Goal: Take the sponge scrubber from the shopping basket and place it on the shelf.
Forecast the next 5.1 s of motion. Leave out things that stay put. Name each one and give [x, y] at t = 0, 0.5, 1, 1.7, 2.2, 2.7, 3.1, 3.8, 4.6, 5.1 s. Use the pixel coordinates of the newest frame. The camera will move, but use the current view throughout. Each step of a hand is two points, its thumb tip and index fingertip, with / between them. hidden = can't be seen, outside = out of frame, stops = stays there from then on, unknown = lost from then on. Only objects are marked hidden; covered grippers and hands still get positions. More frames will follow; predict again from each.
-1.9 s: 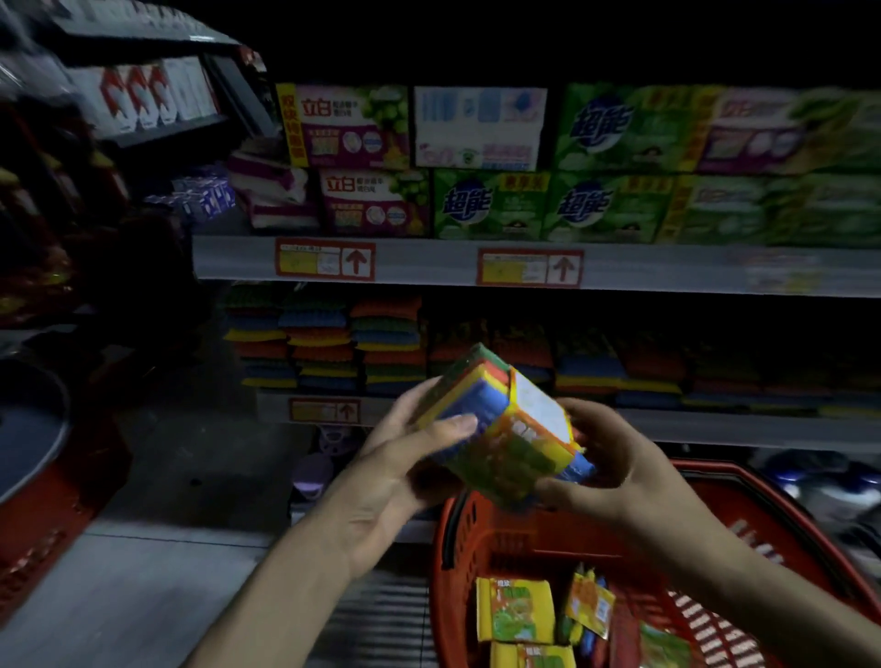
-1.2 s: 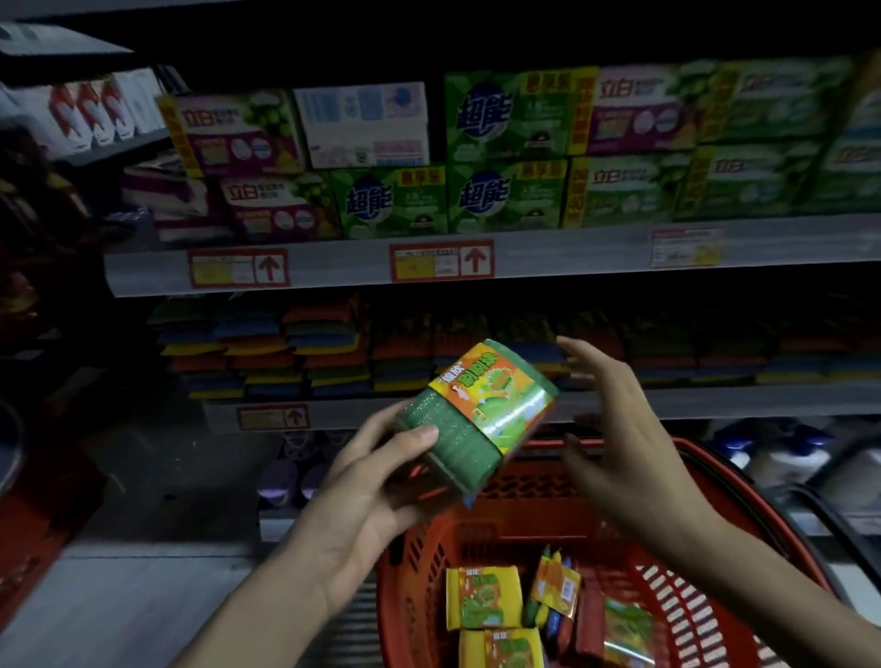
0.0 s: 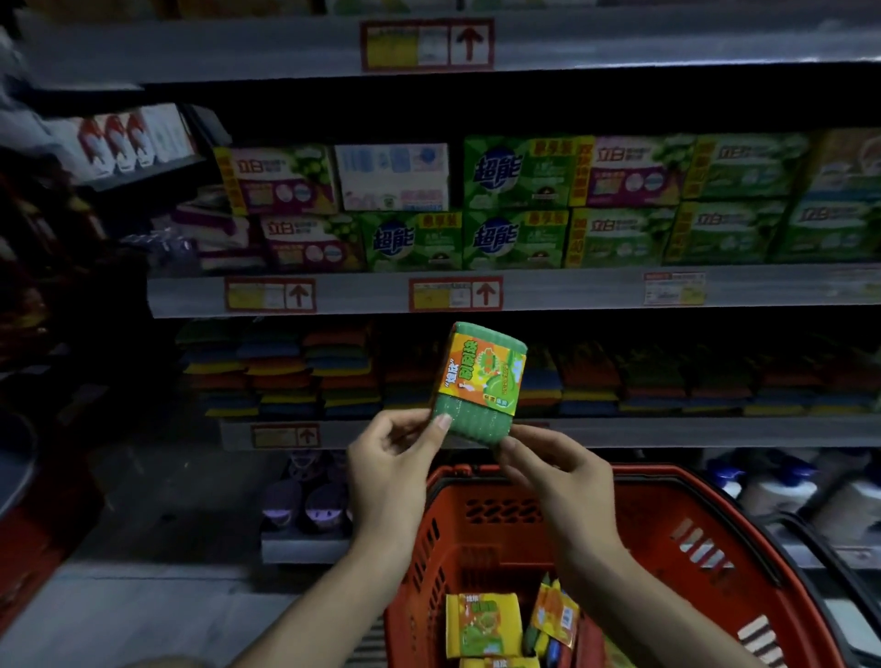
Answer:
green-faced sponge scrubber pack: [479, 383] [435, 360] [418, 346] [413, 347] [404, 348] stops
left hand: [443, 420]/[434, 415] [392, 385]/[395, 378] [379, 388]/[378, 353] [379, 382]/[364, 354] [377, 379]/[361, 357] [377, 383]/[367, 361] [393, 415]/[396, 396] [460, 535]/[469, 504] outside/[517, 628] [506, 641]/[508, 567]
right hand: [507, 441]/[507, 429] [444, 405]/[460, 376] [413, 398]/[450, 352] [407, 391]/[431, 351] [407, 395]/[424, 356] [407, 395]/[417, 358] [439, 405]/[448, 367] [562, 591]/[541, 493] outside/[622, 646] outside

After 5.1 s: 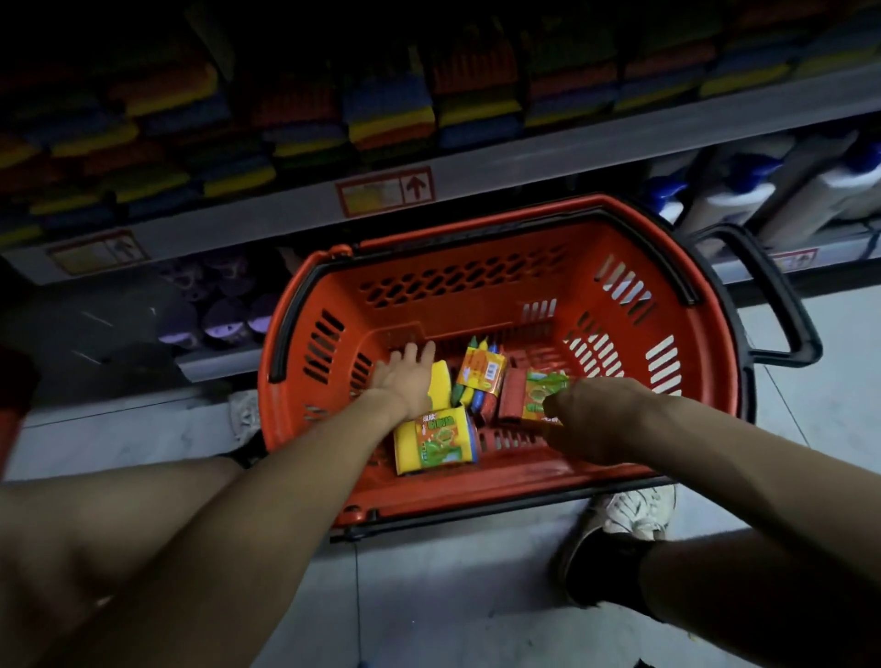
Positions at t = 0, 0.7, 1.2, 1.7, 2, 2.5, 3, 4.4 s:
yellow-faced sponge scrubber pack: [432, 387] [418, 394] [440, 444] [479, 469] [476, 447] [456, 382] [408, 382] [378, 368]
yellow-faced sponge scrubber pack: [435, 441] [435, 441] [435, 441] [435, 441] [435, 441] [508, 438] [483, 423] [533, 352]
red plastic shopping basket: [502, 369] [502, 369] [502, 369] [526, 415] [526, 431] [454, 364] stops
left hand: [426, 402]/[427, 341] [433, 415]/[411, 357] [455, 459]/[454, 436] [500, 472]/[491, 480] [492, 434]/[482, 456] [458, 349]/[472, 382] [400, 357]/[427, 371] [406, 370]/[376, 346]
right hand: [541, 424]/[554, 413] [544, 436]/[543, 416] [550, 422]/[545, 408] [551, 438]/[548, 418] [544, 435]/[550, 423] [528, 425]/[520, 378] [473, 431]/[488, 394] [490, 296]/[499, 270]

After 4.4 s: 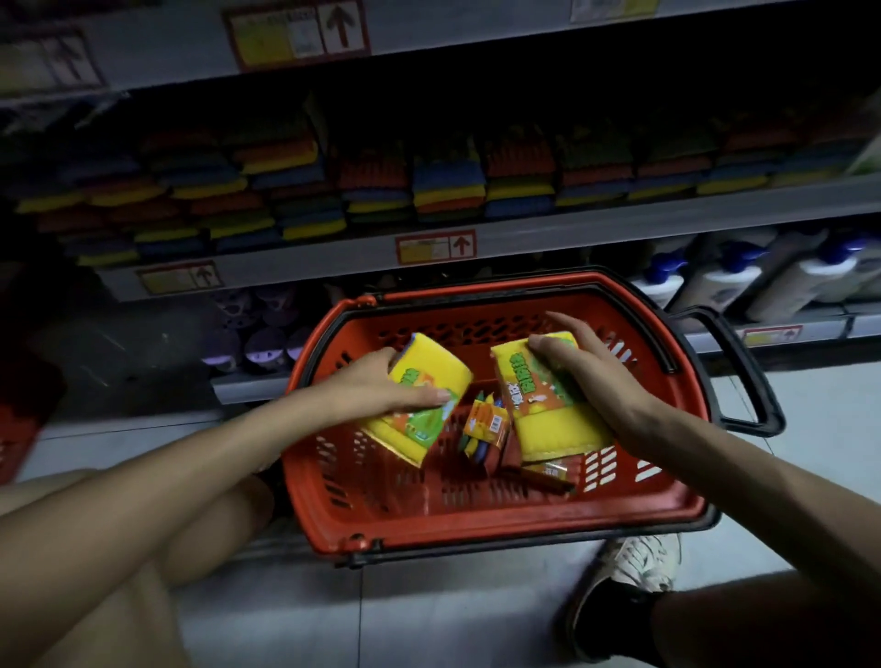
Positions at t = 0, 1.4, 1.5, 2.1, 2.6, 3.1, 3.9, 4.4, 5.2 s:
yellow-faced sponge scrubber pack: [416, 398] [410, 206] [412, 202] [372, 187] [371, 144] [366, 120] [354, 128] [349, 127] [356, 126]
yellow-faced sponge scrubber pack: [553, 395] [539, 332] [540, 331] [528, 322] [455, 353] [436, 298] [421, 277] stops
left hand: [451, 397]/[419, 378] [398, 212]/[371, 189] [385, 199]/[384, 195] [333, 201]/[327, 212] [348, 174]/[314, 180] [330, 172]/[326, 155] [321, 199]/[296, 164] [318, 199]/[304, 172] [319, 190]/[312, 174]
right hand: [530, 338]/[534, 318] [476, 211]/[459, 159] [481, 209]/[463, 150] [479, 198]/[471, 181] [396, 231]/[390, 169] [385, 188]/[390, 131] [369, 179]/[401, 145] [362, 176]/[402, 138] [370, 183]/[403, 148]

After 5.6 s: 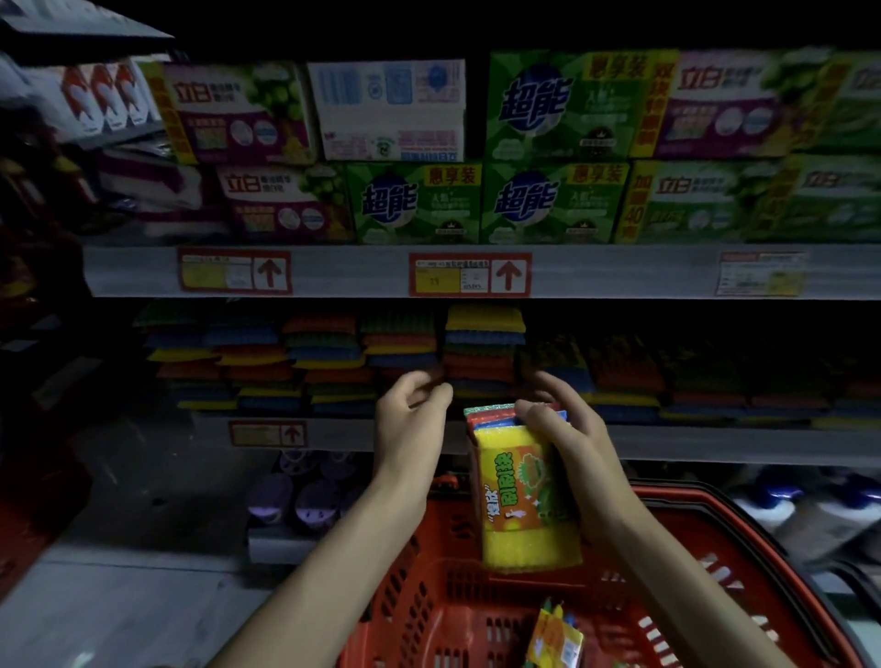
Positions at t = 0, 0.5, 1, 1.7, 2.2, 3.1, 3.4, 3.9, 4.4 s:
yellow-faced sponge scrubber pack: [523, 488] [536, 495] [593, 440] [603, 425] [577, 418] [592, 378] [593, 367] [576, 347] [572, 340]
left hand: [447, 380]/[447, 373] [538, 458]/[513, 427] [557, 427]/[539, 423] [589, 435]/[577, 422] [574, 396]/[537, 400] [585, 447]/[551, 401] [579, 442]/[542, 389] [560, 408]/[536, 356] [552, 386]/[522, 347]
right hand: [520, 410]/[525, 369] [535, 383]/[518, 389] [663, 478]/[637, 423] [671, 444]/[647, 403] [653, 442]/[653, 432] [654, 426]/[647, 431] [642, 423]/[644, 424] [620, 438]/[619, 370] [610, 409]/[623, 345]

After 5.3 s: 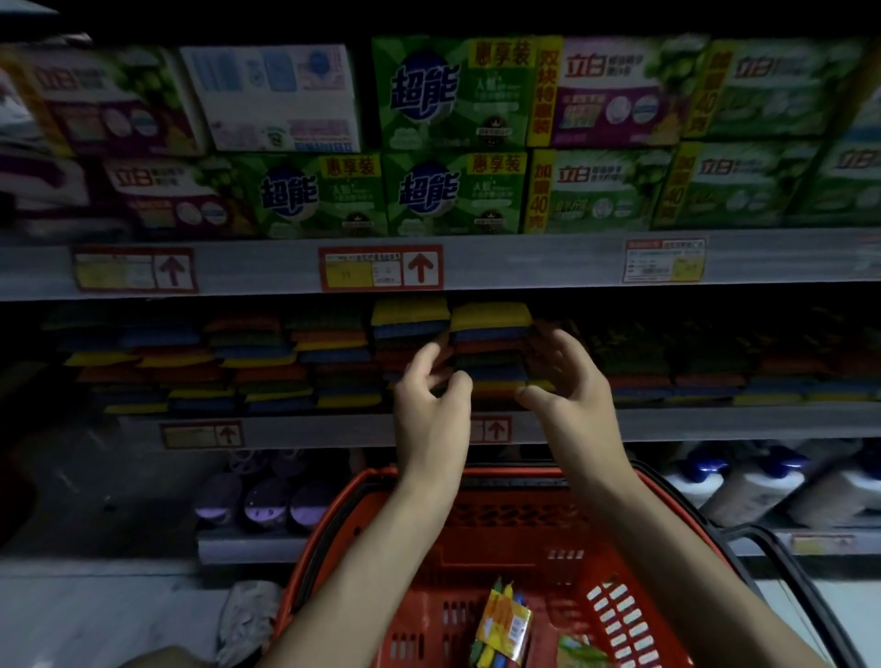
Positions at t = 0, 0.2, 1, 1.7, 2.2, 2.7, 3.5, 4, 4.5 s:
left hand: [459, 366]/[432, 331] [446, 374]/[433, 339] [463, 396]/[455, 405] [455, 394]/[452, 415] [462, 398]/[456, 417] [462, 390]/[456, 415] [481, 427]/[476, 426] [507, 608]/[500, 569] outside/[465, 624]
right hand: [518, 385]/[536, 319] [526, 384]/[544, 321] [508, 403]/[513, 423] [509, 388]/[514, 420] [548, 405]/[537, 429] [530, 395]/[529, 418] [527, 460]/[536, 441] [592, 664]/[581, 605] outside

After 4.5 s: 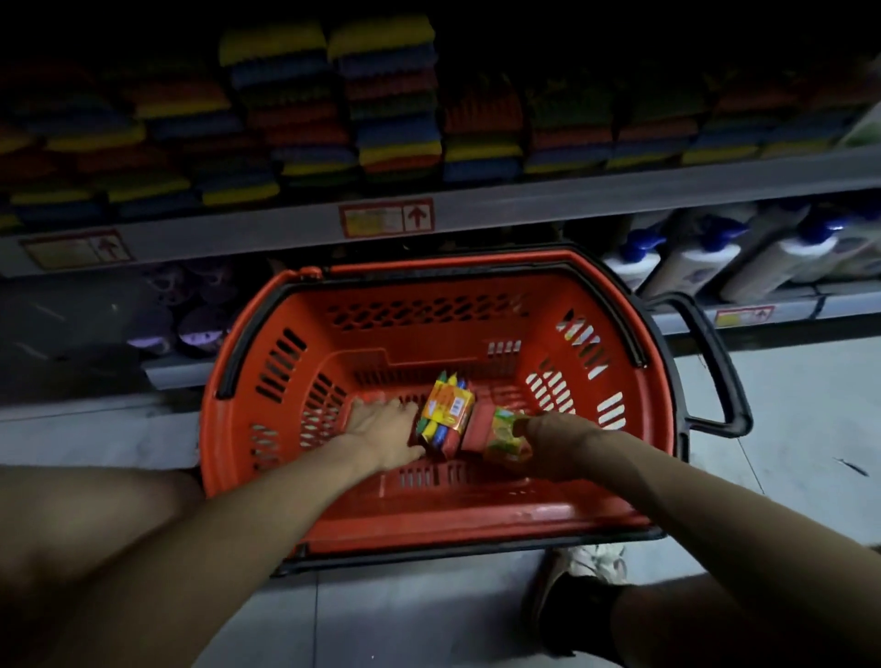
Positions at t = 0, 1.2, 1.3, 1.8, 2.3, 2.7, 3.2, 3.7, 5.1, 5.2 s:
red-faced multicolor sponge scrubber pack: [445, 410] [432, 391] [431, 379] [452, 289] [462, 244] [447, 215] [478, 230] [499, 223] [534, 51] [538, 51]
red-faced multicolor sponge scrubber pack: [498, 432] [505, 413] [513, 396] [619, 340] [623, 308] [573, 274] [674, 345] [692, 329] [573, 289] [568, 289]
left hand: [426, 449]/[409, 408] [442, 409]/[407, 378] [440, 403]/[407, 368] [482, 325]/[434, 263] [459, 269]/[449, 236] [479, 260]/[424, 197] [500, 314]/[452, 188] [501, 192]/[461, 154] [481, 90]/[465, 88] [478, 93]/[463, 85]
right hand: [511, 463]/[520, 438] [483, 435]/[495, 366] [484, 419]/[512, 356] [558, 310]/[608, 163] [607, 290]/[590, 211] [546, 176]/[523, 216] [615, 219]/[581, 269] [610, 206]/[571, 182] [584, 178]/[563, 110] [576, 176]/[561, 116]

